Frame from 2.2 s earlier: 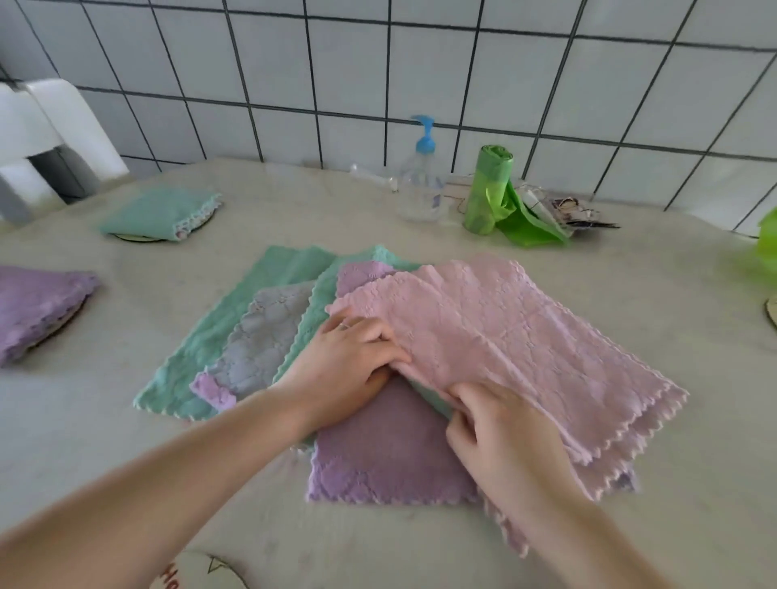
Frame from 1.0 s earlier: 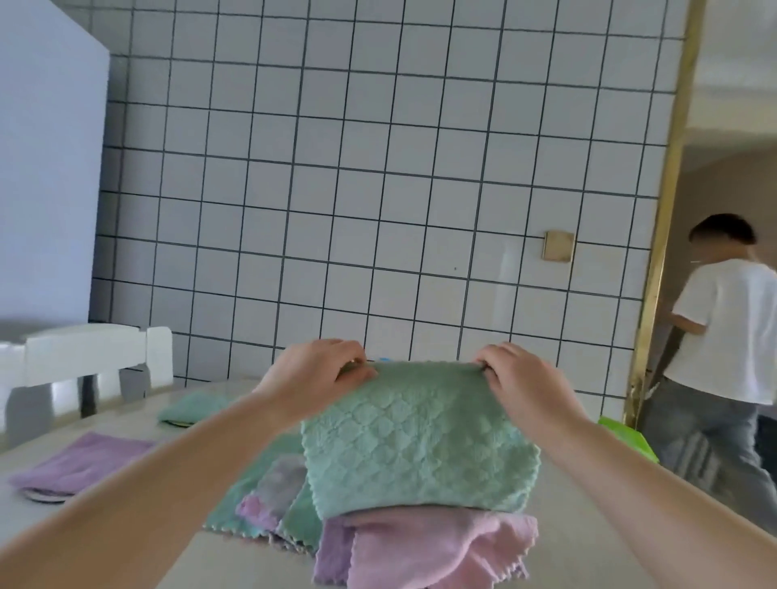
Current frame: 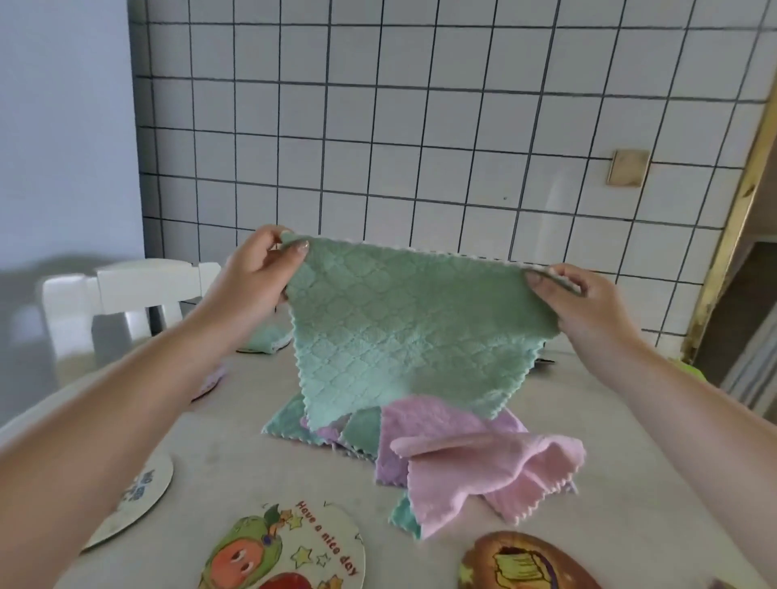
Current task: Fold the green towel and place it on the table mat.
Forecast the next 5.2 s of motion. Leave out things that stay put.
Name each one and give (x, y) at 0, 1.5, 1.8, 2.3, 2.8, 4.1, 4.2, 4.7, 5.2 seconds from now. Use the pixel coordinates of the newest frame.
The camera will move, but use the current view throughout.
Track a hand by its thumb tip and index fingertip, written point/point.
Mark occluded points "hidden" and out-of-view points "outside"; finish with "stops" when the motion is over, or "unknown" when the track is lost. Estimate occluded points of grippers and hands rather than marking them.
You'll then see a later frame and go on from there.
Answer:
green towel with pink reverse: (410, 328) outside outside outside outside outside outside outside outside
left hand: (307, 242)/(309, 250) (304, 542)/(296, 521) (308, 535)/(303, 507) (306, 531)/(299, 498) outside outside outside outside outside/(262, 510)
right hand: (517, 269)/(526, 289) (508, 563)/(518, 577) (505, 551)/(522, 570) (519, 542)/(523, 547) outside (401, 561)/(414, 563) (404, 549)/(417, 551) (388, 525)/(361, 526) (351, 561)/(347, 495)

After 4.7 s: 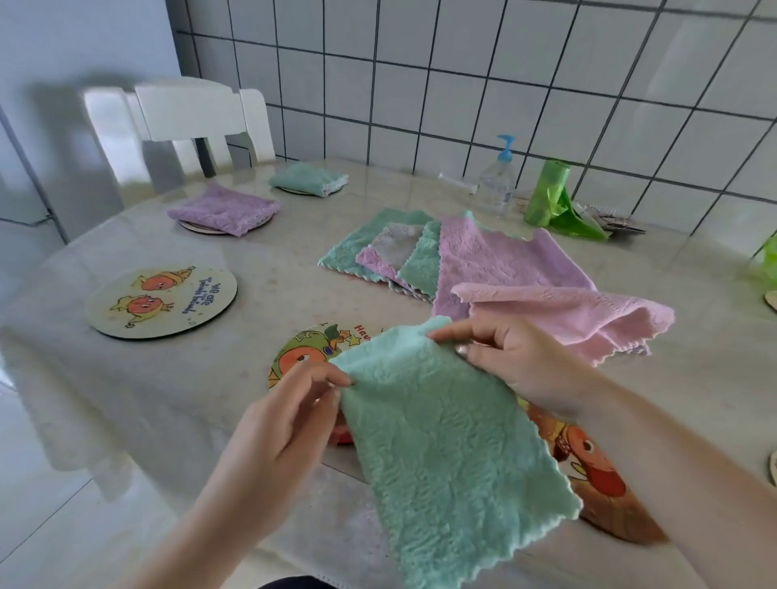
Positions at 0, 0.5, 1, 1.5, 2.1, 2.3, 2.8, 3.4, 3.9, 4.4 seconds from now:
green towel with pink reverse: (443, 443) (372, 435) (369, 446) (363, 455) (351, 345) (360, 349) (358, 343) (354, 350) (353, 347) (264, 268)
left hand: (341, 395)/(356, 394) (325, 381)/(325, 320) (289, 484)/(339, 433) (315, 468)/(344, 431) (326, 341)/(282, 263) (333, 342)/(322, 301) (333, 346)/(308, 273) (312, 360)/(307, 313) (322, 359)/(340, 314) (252, 296)/(266, 240)
right hand: (452, 346)/(427, 340) (411, 373)/(407, 320) (458, 451)/(414, 413) (471, 451)/(398, 433) (415, 345)/(411, 290) (420, 348)/(397, 328) (401, 330)/(402, 288) (396, 369)/(420, 315) (388, 369)/(393, 310) (329, 323)/(345, 261)

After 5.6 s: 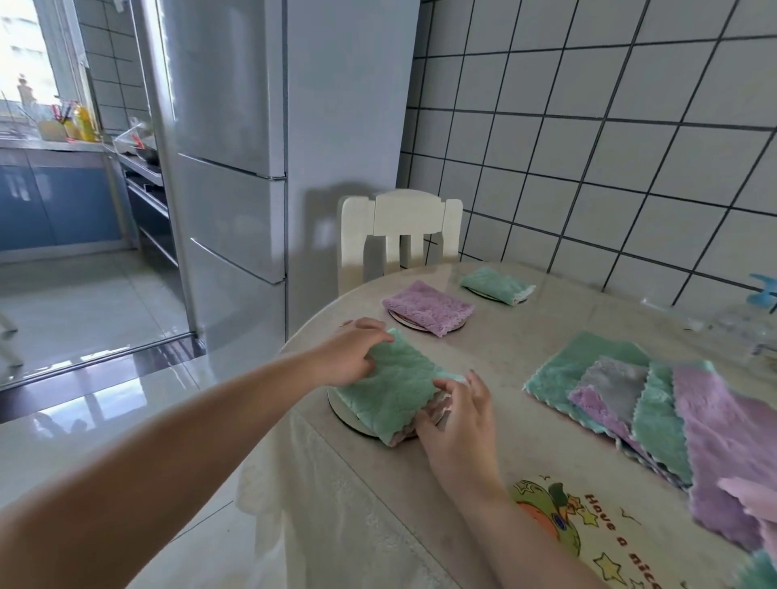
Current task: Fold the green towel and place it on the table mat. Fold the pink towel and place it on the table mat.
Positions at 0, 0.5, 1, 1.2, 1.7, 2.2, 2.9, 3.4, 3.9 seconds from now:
green towel with pink reverse: (395, 386) (405, 395) (417, 396) stops
pink towel with green reverse: (755, 510) (755, 510) outside outside outside outside outside outside hidden
left hand: (367, 360)/(392, 334) (427, 390)/(427, 367) (747, 524)/(757, 523) outside outside outside outside outside outside
right hand: (415, 406)/(431, 374) (421, 437)/(442, 386) outside outside outside outside outside outside unknown

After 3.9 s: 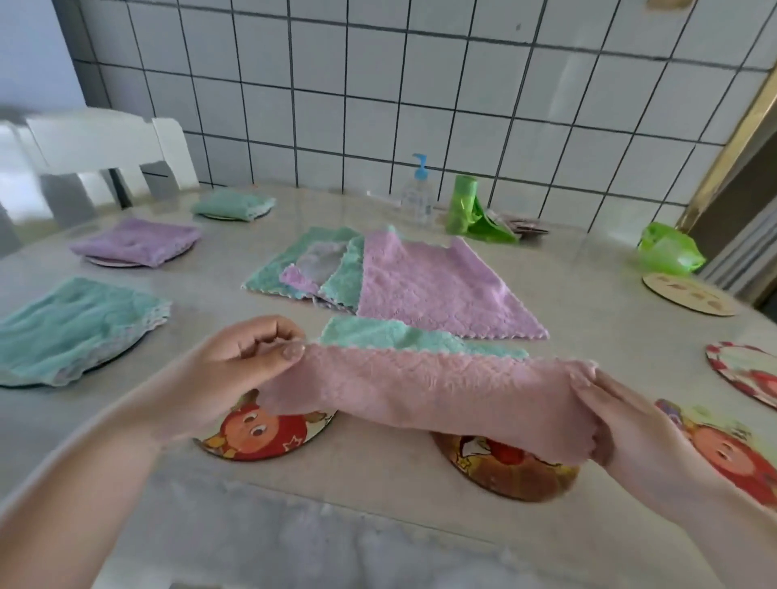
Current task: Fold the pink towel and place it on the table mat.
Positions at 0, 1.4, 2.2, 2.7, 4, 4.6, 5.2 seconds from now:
pink towel with green reverse: (437, 395) (423, 398) (425, 401) (419, 396) (416, 363) (441, 378) (435, 391)
left hand: (305, 358)/(306, 362) (334, 350)/(334, 346) (332, 344)/(348, 330) (393, 416)/(391, 352) (373, 398)/(385, 394) (401, 358)/(402, 306) (361, 409)/(425, 388)
right hand: (585, 399)/(538, 370) (514, 378)/(513, 372) (527, 367)/(520, 341) (461, 424)/(453, 369) (443, 311)/(452, 317) (477, 351)/(463, 299) (485, 417)/(456, 396)

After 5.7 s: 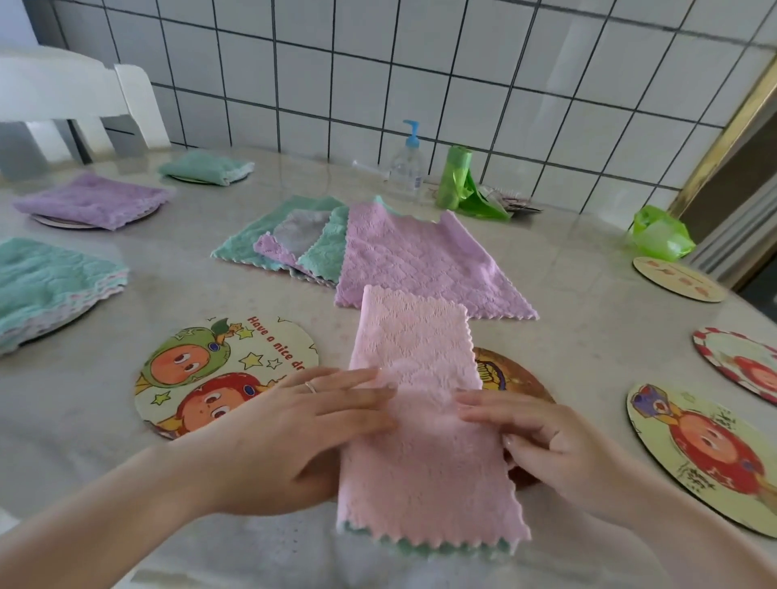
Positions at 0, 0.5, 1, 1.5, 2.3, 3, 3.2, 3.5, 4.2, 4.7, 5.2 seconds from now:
pink towel with green reverse: (425, 419) (418, 425) (416, 333) (415, 331) (417, 331) (416, 331) (407, 336) (417, 339) (395, 320) (179, 351) (169, 365)
left hand: (347, 470)/(398, 422) (358, 454)/(386, 440) (379, 307)/(383, 289) (400, 339)/(391, 305) (398, 333)/(402, 299) (402, 346)/(415, 314) (399, 358)/(412, 313) (380, 348)/(367, 291) (341, 329)/(365, 294) (162, 338)/(199, 302) (177, 342)/(219, 299)
right hand: (496, 434)/(452, 422) (479, 491)/(445, 479) (461, 325)/(457, 313) (451, 320)/(453, 284) (450, 325)/(451, 321) (422, 324)/(413, 293) (423, 358)/(413, 315) (460, 335)/(453, 315) (438, 333)/(431, 296) (287, 362)/(286, 319) (271, 363)/(272, 313)

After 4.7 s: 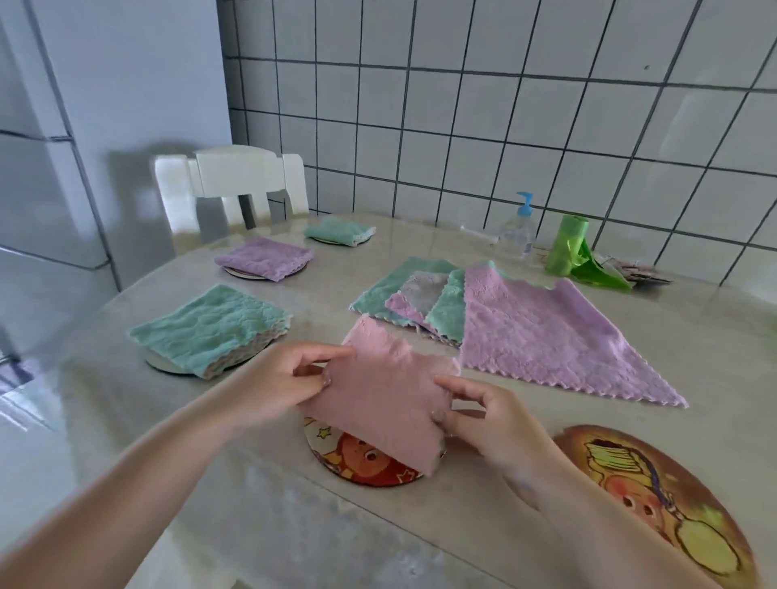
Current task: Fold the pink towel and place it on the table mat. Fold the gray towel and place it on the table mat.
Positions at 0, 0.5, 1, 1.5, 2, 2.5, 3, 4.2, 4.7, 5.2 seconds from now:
pink towel with green reverse: (386, 398) (385, 410) (400, 414) (392, 408) stops
gray towel with purple reverse: (552, 338) (552, 338) (552, 338) (558, 332) (583, 290) (642, 283) (683, 261) (652, 526) (641, 513) (664, 528)
left hand: (329, 379)/(364, 353) (344, 385)/(377, 351) (396, 402)/(411, 367) (507, 397)/(506, 363) (516, 267)/(523, 264) (540, 118)/(548, 126) (577, 160)/(585, 166) (516, 421)/(514, 407) (509, 411)/(511, 397) (628, 480)/(633, 427)
right hand: (428, 416)/(428, 375) (418, 416)/(416, 368) (470, 435)/(467, 383) (587, 408)/(598, 384) (655, 315)/(645, 296) outside outside (768, 487)/(775, 501) (771, 485)/(774, 494) (715, 477)/(702, 432)

